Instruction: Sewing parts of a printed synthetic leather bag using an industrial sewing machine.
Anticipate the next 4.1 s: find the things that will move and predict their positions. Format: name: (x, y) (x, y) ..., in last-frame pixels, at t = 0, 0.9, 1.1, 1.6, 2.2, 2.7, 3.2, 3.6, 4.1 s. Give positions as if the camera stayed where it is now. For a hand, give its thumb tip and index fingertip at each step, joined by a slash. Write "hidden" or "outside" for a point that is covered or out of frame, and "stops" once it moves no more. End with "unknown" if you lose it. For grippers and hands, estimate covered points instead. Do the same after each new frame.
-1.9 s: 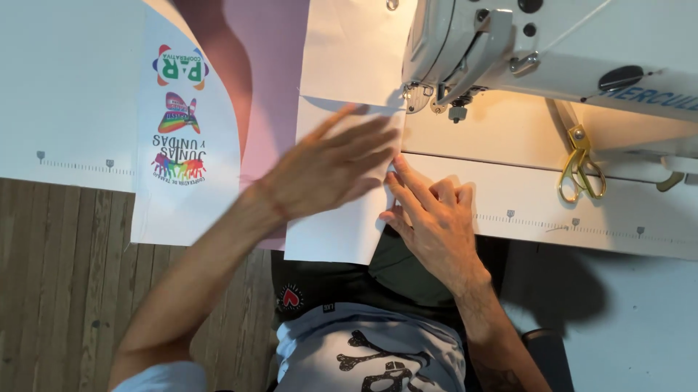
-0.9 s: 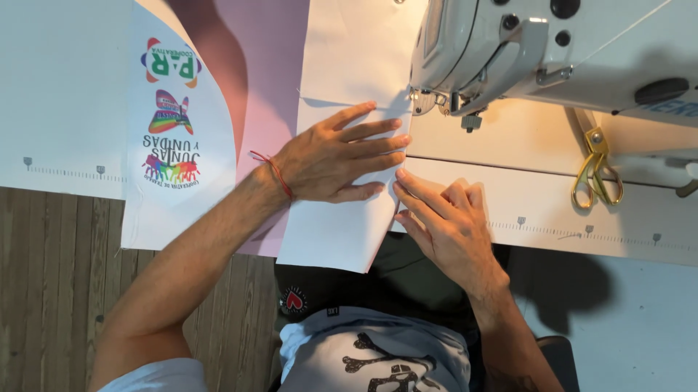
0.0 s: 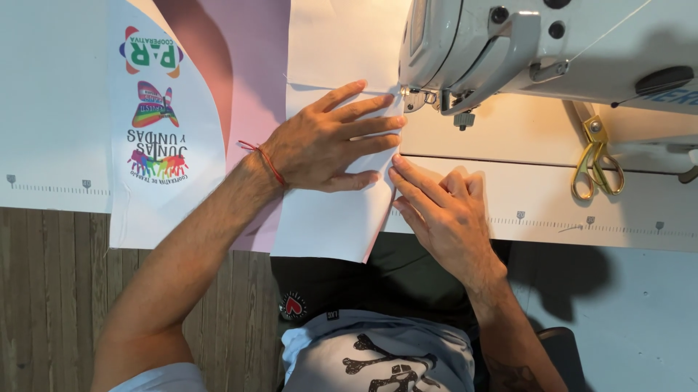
pink and white printed synthetic leather bag panel: (268, 113) (265, 99) (266, 97) (266, 88) (265, 78) (267, 71) (272, 74) stops
left hand: (379, 178)/(390, 143) (382, 161)/(389, 128) (383, 157)/(389, 123) (385, 142)/(394, 110) (387, 127)/(389, 93) (387, 111)/(397, 77) (349, 220)/(339, 214) (356, 208)/(378, 191) (361, 202)/(358, 198)
right hand: (394, 205)/(393, 174) (394, 191)/(392, 157) (395, 187)/(393, 152) (397, 175)/(395, 140) (398, 164)/(399, 123) (400, 159)/(400, 112) (411, 194)/(416, 163) (409, 200)/(413, 165) (409, 212)/(406, 178)

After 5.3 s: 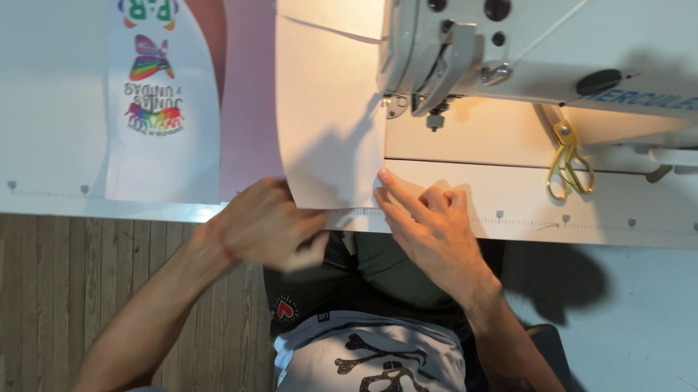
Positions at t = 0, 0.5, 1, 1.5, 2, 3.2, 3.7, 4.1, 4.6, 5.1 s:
pink and white printed synthetic leather bag panel: (256, 84) (256, 85) (254, 87) (254, 88) (255, 86) (252, 75) (254, 62) (255, 53) (256, 48) (257, 44)
left hand: (323, 235)/(310, 229) (363, 173)/(379, 155) (364, 176)/(376, 158) (362, 166)/(372, 146) (362, 169)/(375, 153) (364, 158)/(375, 134) (369, 136)/(378, 114) (370, 123)/(373, 104) (373, 111)/(374, 98) (372, 147)/(376, 128)
right hand: (397, 221)/(383, 193) (388, 225)/(379, 193) (379, 216)/(382, 187) (392, 222)/(383, 192) (393, 229)/(383, 197) (385, 216)/(377, 186) (386, 196)/(380, 164) (387, 185)/(382, 150) (388, 174)/(386, 138) (389, 166)/(387, 135)

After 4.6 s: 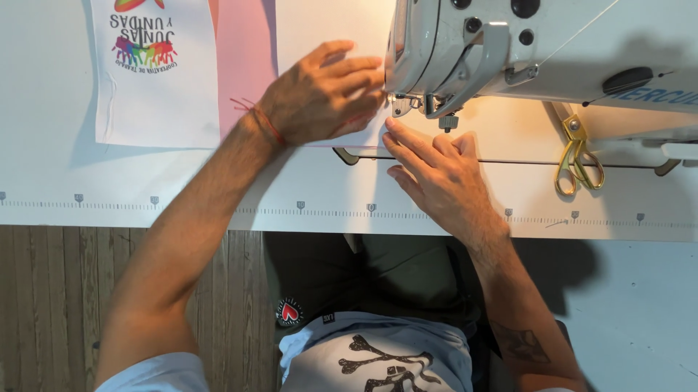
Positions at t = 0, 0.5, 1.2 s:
left hand: (376, 111)/(377, 97) (376, 148)/(379, 128) (376, 148)/(377, 129)

